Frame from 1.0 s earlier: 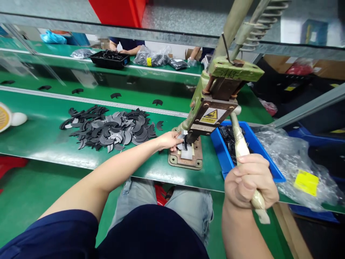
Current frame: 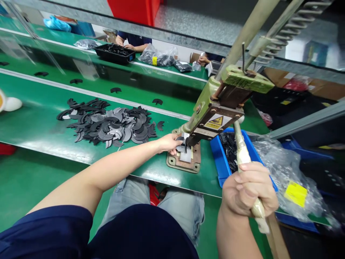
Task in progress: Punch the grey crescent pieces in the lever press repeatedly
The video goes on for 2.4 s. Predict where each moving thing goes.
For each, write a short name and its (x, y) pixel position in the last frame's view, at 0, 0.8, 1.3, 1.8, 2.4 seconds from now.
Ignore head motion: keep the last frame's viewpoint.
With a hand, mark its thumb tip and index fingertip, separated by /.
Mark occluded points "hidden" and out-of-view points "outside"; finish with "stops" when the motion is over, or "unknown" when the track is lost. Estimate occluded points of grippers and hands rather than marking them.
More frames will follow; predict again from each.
press lever handle: (244, 157) (339, 124) stops
black clip with crescent attached: (185, 145) (182, 164) (179, 161) (180, 168) (186, 164)
grey crescent piece: (180, 145) (167, 162) (175, 169) (176, 176) (189, 175)
left hand: (185, 142)/(182, 142) (172, 158)/(165, 160) (180, 166)/(169, 174) (181, 170)/(174, 167) (177, 170)/(180, 162)
right hand: (254, 186)/(244, 191) (177, 168)/(177, 163) (178, 172)/(181, 173) (183, 177)/(181, 175) (201, 170)/(196, 167)

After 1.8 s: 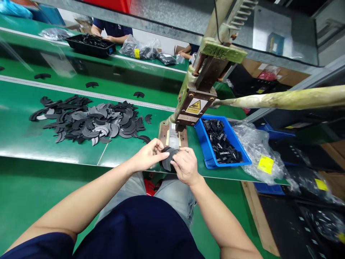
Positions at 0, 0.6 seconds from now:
grey crescent piece: (165, 161) (177, 158)
left hand: (169, 154)/(163, 154) (166, 155)/(168, 148)
right hand: (172, 161)/(170, 160) (187, 152)/(183, 152)

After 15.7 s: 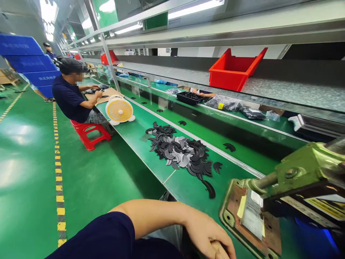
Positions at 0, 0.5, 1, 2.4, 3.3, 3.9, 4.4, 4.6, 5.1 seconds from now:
black clip: hidden hidden hidden (225, 258) (240, 206) (253, 213) (254, 214) stops
left hand: outside outside outside (216, 252)/(221, 250) (238, 205)/(238, 205) (243, 210)/(250, 215) (245, 211)/(250, 216) (247, 212)/(250, 216) (221, 167)/(216, 163)

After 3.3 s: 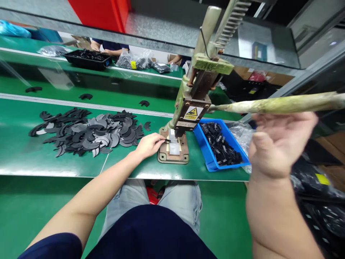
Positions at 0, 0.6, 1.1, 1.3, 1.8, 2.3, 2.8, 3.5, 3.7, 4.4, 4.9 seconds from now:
press lever handle: (280, 105) (277, 107) (232, 140) (220, 140) stops
black clip: (166, 140) (174, 139) stops
small dark crescent piece: (147, 126) (147, 126) (147, 126) (147, 126) (148, 126) (151, 130) (155, 134) (162, 143) (169, 138) (170, 139) (173, 141)
left hand: (164, 141)/(165, 140) (168, 142)/(173, 141) (169, 141)/(173, 142) (170, 141)/(173, 142) (148, 121)/(145, 120) (149, 124)/(147, 124) (153, 138)/(155, 135) (165, 141)/(159, 143) (172, 137)/(166, 139) (177, 139)/(172, 139) (149, 143)/(149, 141)
right hand: (260, 136)/(291, 105) (278, 98)/(272, 112) (236, 160)/(229, 162) (220, 167)/(218, 171) (218, 163)/(216, 171) stops

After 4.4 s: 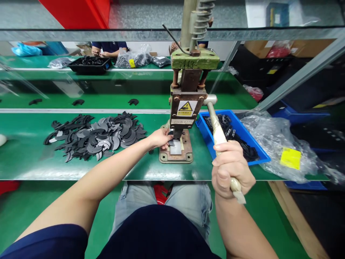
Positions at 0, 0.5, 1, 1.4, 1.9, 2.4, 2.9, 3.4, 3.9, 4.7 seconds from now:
press lever handle: (219, 137) (219, 138) (218, 136) (218, 136) (217, 136) (217, 135) (217, 136) (287, 83) (274, 88) (274, 88)
black clip: (176, 139) (176, 139) (176, 139) (176, 139) (176, 139) (176, 139) (176, 139) (166, 145) (169, 158) (175, 166)
small dark crescent piece: (171, 138) (174, 140) (174, 140) (174, 140) (174, 140) (174, 140) (174, 140) (167, 142) (163, 157) (171, 165)
long grey crescent piece: hidden (148, 148) (150, 145) (158, 137) (163, 137) (163, 137) (164, 140) (148, 148) (129, 167) (139, 173)
left hand: (177, 138)/(173, 137) (147, 144)/(148, 142) (154, 147)/(152, 146) (167, 137)/(162, 140) (171, 137)/(166, 138) (172, 138)/(170, 137) (172, 138)/(169, 139) (165, 140)/(159, 143) (160, 155)/(152, 158) (165, 160)/(157, 163)
right hand: (219, 170)/(218, 175) (218, 169)/(217, 173) (218, 168)/(217, 173) (219, 169)/(218, 174) (219, 169)/(218, 174) (220, 168)/(220, 175) (220, 169)/(219, 174) (291, 92)/(322, 57) (164, 161)/(166, 157) (166, 165)/(167, 165)

